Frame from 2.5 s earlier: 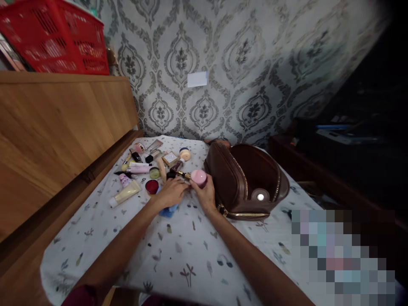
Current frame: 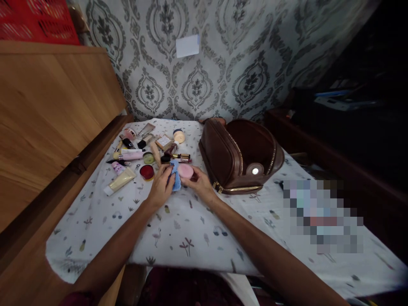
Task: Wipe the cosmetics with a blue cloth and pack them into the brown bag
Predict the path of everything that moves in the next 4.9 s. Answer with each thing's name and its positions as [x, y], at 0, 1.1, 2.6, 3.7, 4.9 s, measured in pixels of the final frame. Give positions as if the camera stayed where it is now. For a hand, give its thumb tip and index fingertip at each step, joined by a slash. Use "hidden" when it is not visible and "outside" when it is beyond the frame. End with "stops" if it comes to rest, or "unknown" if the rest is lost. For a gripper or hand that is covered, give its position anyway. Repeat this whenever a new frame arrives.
blue cloth: [175, 174] [174, 182] [204, 150] [227, 163] [227, 163]
round pink jar: [186, 172] [184, 173] [234, 139] hidden hidden
left hand: [173, 173]/[178, 169] [172, 168]/[173, 181] [211, 127]/[208, 137] [231, 160]/[240, 150] [231, 162]/[239, 151]
right hand: [179, 179]/[182, 165] [189, 174]/[183, 168] [226, 151]/[235, 124] [230, 148]/[228, 146] unknown

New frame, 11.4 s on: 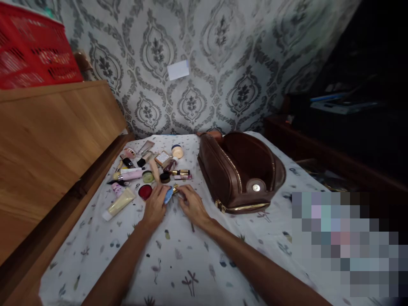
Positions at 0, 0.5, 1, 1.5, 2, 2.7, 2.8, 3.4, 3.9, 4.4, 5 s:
blue cloth: [168, 196] [168, 194] [167, 167] [169, 162] [180, 200] [177, 197] [175, 199] [179, 197] [176, 206] [175, 209] [184, 204]
dark red bottle with white cap: [170, 165] [170, 165] [170, 165] [174, 162] [190, 189] [184, 194] [184, 195] [184, 202] [185, 205] [186, 200] [192, 199]
left hand: [161, 201]/[172, 189] [161, 201]/[171, 187] [165, 171]/[167, 165] [171, 164]/[167, 163] [181, 200]/[183, 187] [176, 193]/[185, 188] [171, 200]/[183, 194] [175, 195]/[187, 187] [171, 205]/[185, 196] [165, 218]/[184, 210] [179, 208]/[193, 198]
right hand: [181, 199]/[173, 188] [177, 201]/[170, 197] [178, 201]/[171, 196] [182, 195]/[177, 192] [192, 178]/[187, 178] [189, 183]/[186, 177] [191, 181]/[188, 176] [189, 187]/[186, 181] [187, 188]/[188, 186] [188, 186]/[190, 188] [185, 189]/[192, 190]

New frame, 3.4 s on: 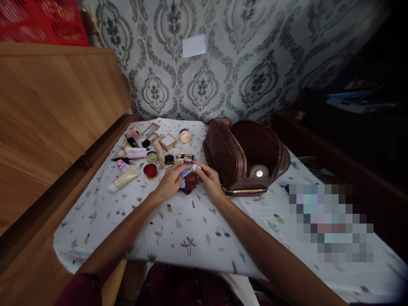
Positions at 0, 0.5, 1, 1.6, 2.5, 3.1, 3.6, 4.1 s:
blue cloth: [184, 176] [182, 183] [180, 187] [190, 182] [176, 179] [172, 189] [185, 175] [223, 141]
dark red bottle with white cap: [190, 180] [191, 183] [193, 179] [200, 179] [193, 178] [186, 182] [207, 159] [272, 117]
left hand: [181, 175]/[193, 167] [177, 182]/[191, 176] [170, 193]/[188, 188] [185, 185]/[199, 177] [178, 190]/[187, 189] [177, 190]/[179, 181] [191, 170]/[186, 154] [223, 144]/[231, 131]
right hand: [196, 167]/[192, 162] [194, 168]/[194, 168] [195, 166]/[196, 169] [193, 168]/[197, 171] [193, 168]/[195, 172] [190, 170]/[192, 170] [210, 149]/[211, 149] [274, 108]/[271, 105]

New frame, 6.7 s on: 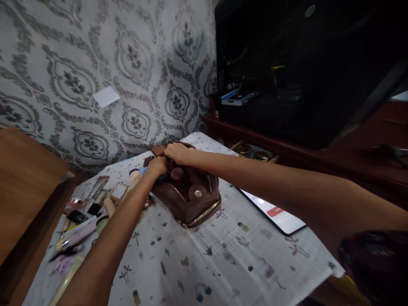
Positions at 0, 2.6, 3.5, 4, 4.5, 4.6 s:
blue cloth: [144, 172] hidden hidden [95, 224] [86, 228] [91, 242]
foundation bottle with black cap: [98, 204] [98, 204] [98, 204] [98, 204] [95, 202] [111, 211]

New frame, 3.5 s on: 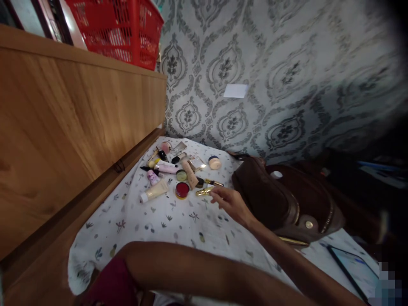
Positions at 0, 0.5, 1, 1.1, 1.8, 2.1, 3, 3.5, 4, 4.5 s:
blue cloth: hidden [175, 169] [179, 168] [188, 181] [177, 164] [179, 165] [187, 170] [222, 200] [205, 219] [203, 219]
foundation bottle with black cap: [178, 158] [178, 158] [188, 157] [201, 172] [221, 195] [220, 196] [227, 191] [221, 216] [218, 223] [217, 222]
small pink bottle: [166, 147] [166, 147] [166, 147] [166, 147] [166, 147] [170, 148] [189, 154] [193, 162] stops
right hand: [211, 193]/[209, 197] [212, 186]/[208, 183] [209, 187]/[209, 177] [209, 189]/[212, 173] [219, 195]/[221, 187] [219, 195]/[220, 188] [226, 192]/[222, 193] [219, 216]/[219, 220] [225, 220]/[217, 222] [224, 222]/[218, 224]

